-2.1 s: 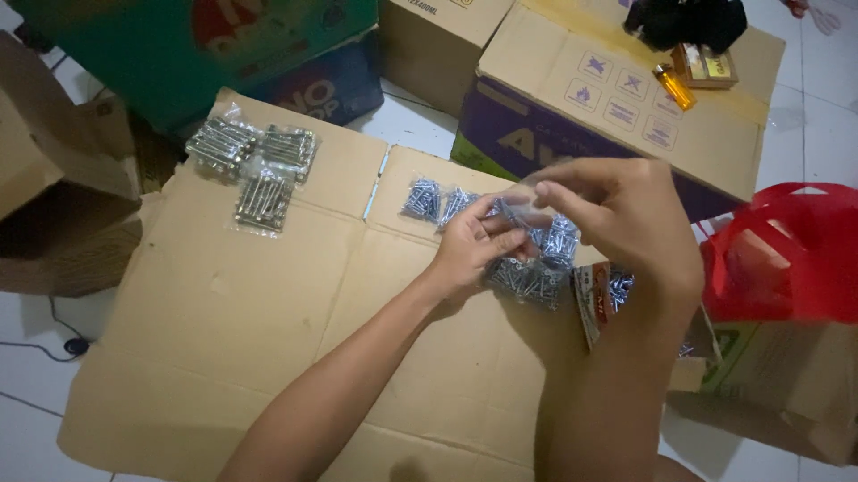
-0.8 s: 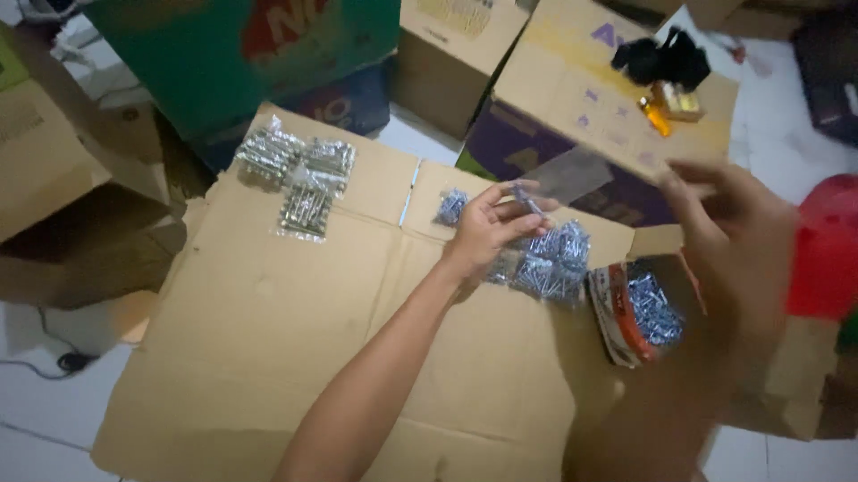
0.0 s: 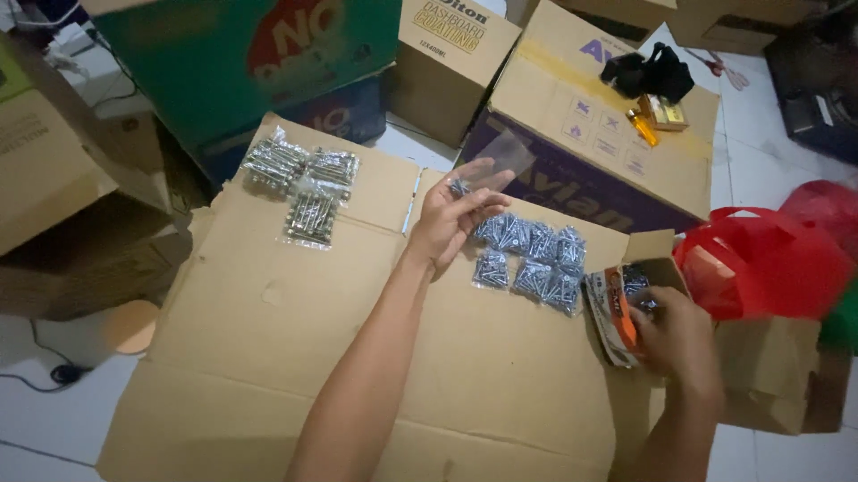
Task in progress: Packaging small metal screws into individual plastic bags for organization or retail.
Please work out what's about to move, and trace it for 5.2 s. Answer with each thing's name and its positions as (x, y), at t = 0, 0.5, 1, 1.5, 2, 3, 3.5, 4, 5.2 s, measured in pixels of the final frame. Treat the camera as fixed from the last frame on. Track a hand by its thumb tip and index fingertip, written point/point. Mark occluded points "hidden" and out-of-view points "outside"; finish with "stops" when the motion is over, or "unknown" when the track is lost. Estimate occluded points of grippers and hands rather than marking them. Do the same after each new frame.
small clear plastic bag of screws: (488, 165) (518, 194) (518, 203) (516, 206) (513, 212) (507, 211) (503, 209) (497, 210) (536, 180)
left hand: (484, 193)/(487, 164) (479, 185)/(506, 183) (484, 190)/(515, 186) (489, 190)/(519, 184) (491, 189)/(515, 178) (490, 187)/(514, 175) (490, 186)/(513, 173) (493, 191)/(511, 169) (513, 216)/(514, 177)
right hand: (635, 318)/(636, 305) (573, 193)/(581, 183) (555, 205)/(565, 185) (552, 221)/(544, 200) (544, 231)/(522, 214) (527, 228)/(508, 214) (522, 227)/(501, 214) (514, 234)/(494, 219) (653, 295)/(637, 273)

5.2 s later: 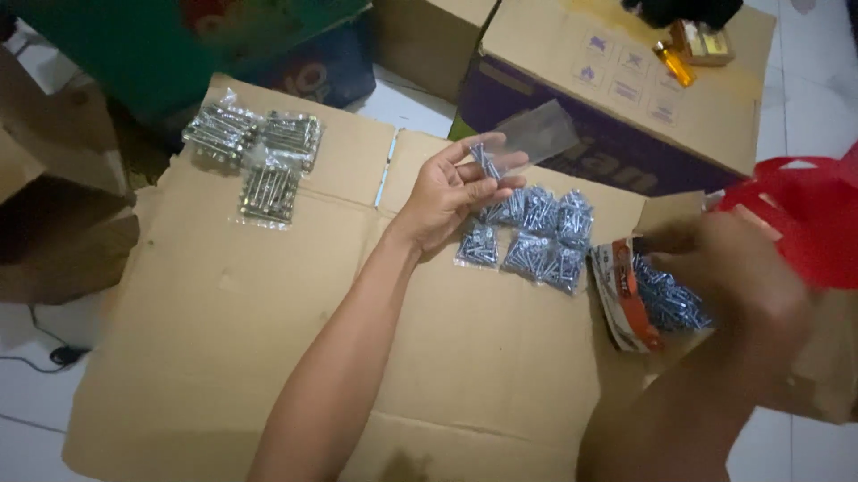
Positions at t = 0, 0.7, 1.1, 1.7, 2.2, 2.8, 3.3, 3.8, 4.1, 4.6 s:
small clear plastic bag of screws: (523, 141) (527, 144) (525, 148) (567, 238) (579, 240) (570, 232) (561, 229) (562, 225) (556, 228) (551, 229)
small silver screw: hidden hidden hidden (763, 233) (643, 238) (611, 225) hidden hidden hidden hidden
left hand: (495, 184)/(499, 138) (495, 187)/(501, 140) (496, 190)/(497, 140) (540, 270)/(560, 215) (543, 278)/(560, 221) (539, 267)/(554, 206) (541, 265)/(555, 205) (538, 261)/(550, 201) (539, 264)/(549, 198) (536, 263)/(548, 194)
right hand: (663, 271)/(647, 245) (652, 266)/(644, 255) (646, 270)/(645, 258) (753, 246)/(758, 226) (665, 251)/(662, 235) (632, 214)/(618, 221) (600, 261)/(583, 232) (586, 250)/(577, 229) (571, 255)/(559, 226) (565, 257)/(547, 231)

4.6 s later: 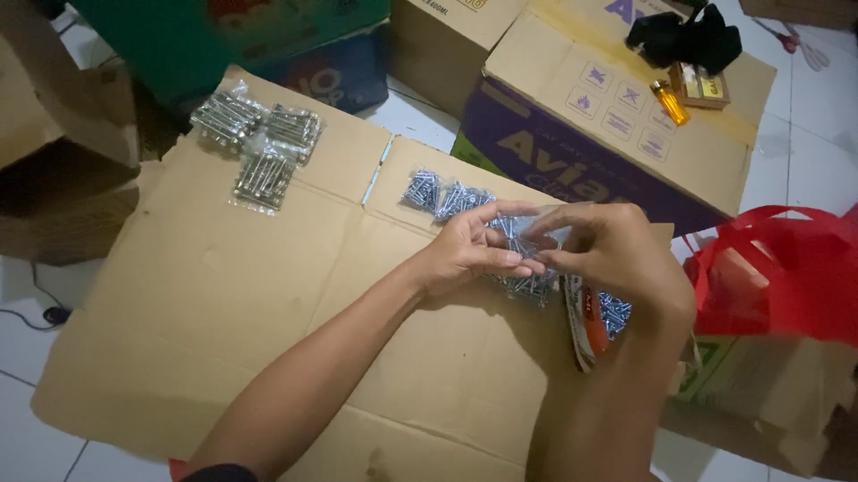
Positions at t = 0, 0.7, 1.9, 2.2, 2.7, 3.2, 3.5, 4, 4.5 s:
small clear plastic bag of screws: (534, 230) (533, 227) (538, 223) (544, 216) (549, 219) (551, 216) (554, 217) (558, 233) (555, 238)
small silver screw: hidden hidden hidden hidden hidden hidden hidden (646, 216) (599, 237)
left hand: (516, 262)/(534, 198) (515, 249)/(530, 192) (518, 251)/(529, 201) (515, 250)/(524, 198) (516, 250)/(529, 200) (518, 253)/(532, 198) (520, 254)/(534, 199) (524, 267)/(544, 209) (519, 270)/(541, 214)
right hand: (545, 259)/(530, 232) (547, 248)/(533, 226) (573, 237)/(569, 218) (635, 288)/(625, 286) (609, 293)/(617, 286) (615, 300)/(613, 292) (634, 282)/(632, 292) (665, 234)/(656, 200) (614, 251)/(605, 228)

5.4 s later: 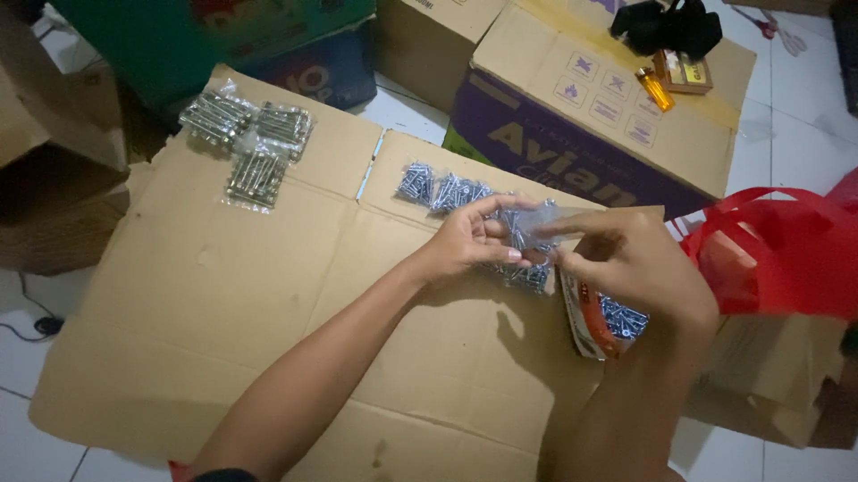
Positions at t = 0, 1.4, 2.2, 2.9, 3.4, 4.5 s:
small clear plastic bag of screws: (536, 228) (538, 200) (536, 211) (545, 229) stops
small silver screw: hidden hidden (633, 276) (585, 226) (582, 212) hidden
left hand: (512, 260)/(532, 203) (507, 232)/(516, 188) (508, 225)/(522, 211) (521, 245)/(537, 216) stops
right hand: (568, 261)/(543, 235) (599, 285)/(604, 279) (637, 290)/(637, 284) (585, 249)/(606, 221) (596, 223)/(599, 204) (587, 274)/(560, 247)

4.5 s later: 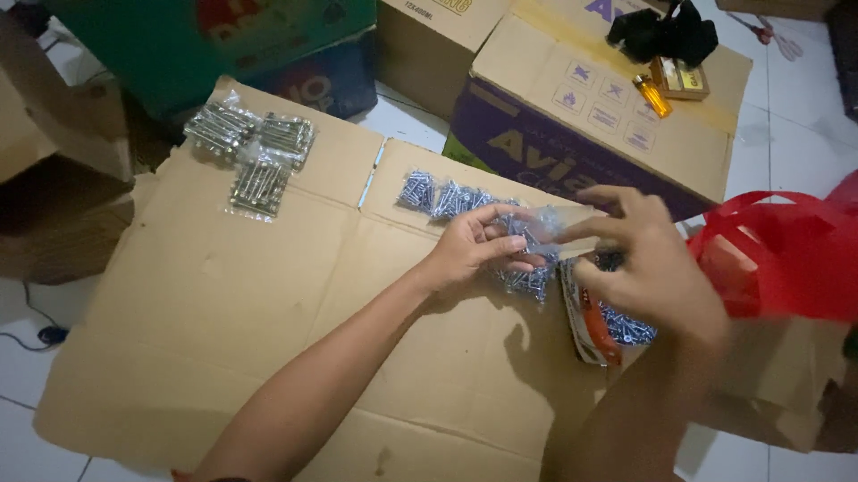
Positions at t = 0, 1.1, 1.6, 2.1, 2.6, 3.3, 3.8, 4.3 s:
small clear plastic bag of screws: (544, 232) (538, 231) (535, 229) (534, 227) (532, 226) (531, 225) (517, 212) (515, 210)
left hand: (521, 245)/(532, 218) (515, 236)/(524, 203) (518, 241)/(527, 205) (515, 236)/(525, 208) (517, 236)/(525, 207) (518, 238)/(525, 205) (514, 228)/(519, 199) (507, 221)/(516, 202)
right hand: (587, 275)/(559, 249) (558, 251)/(541, 226) (558, 257)/(533, 228) (557, 254)/(531, 226) (538, 243)/(529, 218) (544, 242)/(541, 228) (514, 222)/(522, 214) (517, 214)/(531, 211)

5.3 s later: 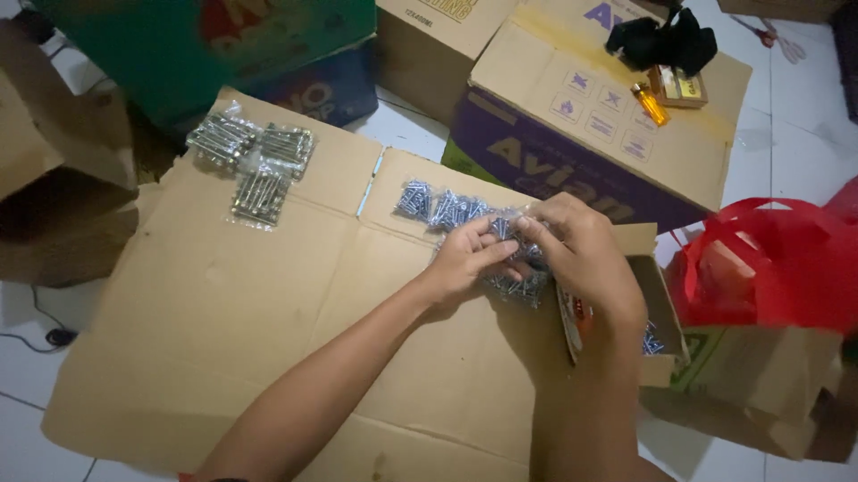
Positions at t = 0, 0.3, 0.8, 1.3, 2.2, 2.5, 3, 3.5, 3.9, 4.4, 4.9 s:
small clear plastic bag of screws: (513, 230) (513, 234) (525, 243) (477, 301) (441, 335) (444, 340) (451, 346) (453, 350) (455, 351) (452, 344) (449, 344)
left hand: (511, 243)/(518, 223) (512, 245)/(522, 225) (516, 264)/(525, 238) (484, 333)/(484, 272) (452, 364)/(443, 300) (456, 367)/(449, 303) (458, 376)/(451, 304) (460, 383)/(458, 311) (461, 385)/(460, 317) (462, 373)/(457, 320) (457, 355)/(461, 320)
right hand: (522, 223)/(523, 229) (528, 236)/(530, 247) (533, 253)/(523, 252) (659, 317)/(661, 295) (637, 319)/(644, 311) (567, 332)/(570, 320) (515, 351)/(511, 335) (530, 365)/(519, 341) (478, 377)/(462, 346) (467, 352)/(464, 332) (469, 351)/(466, 341)

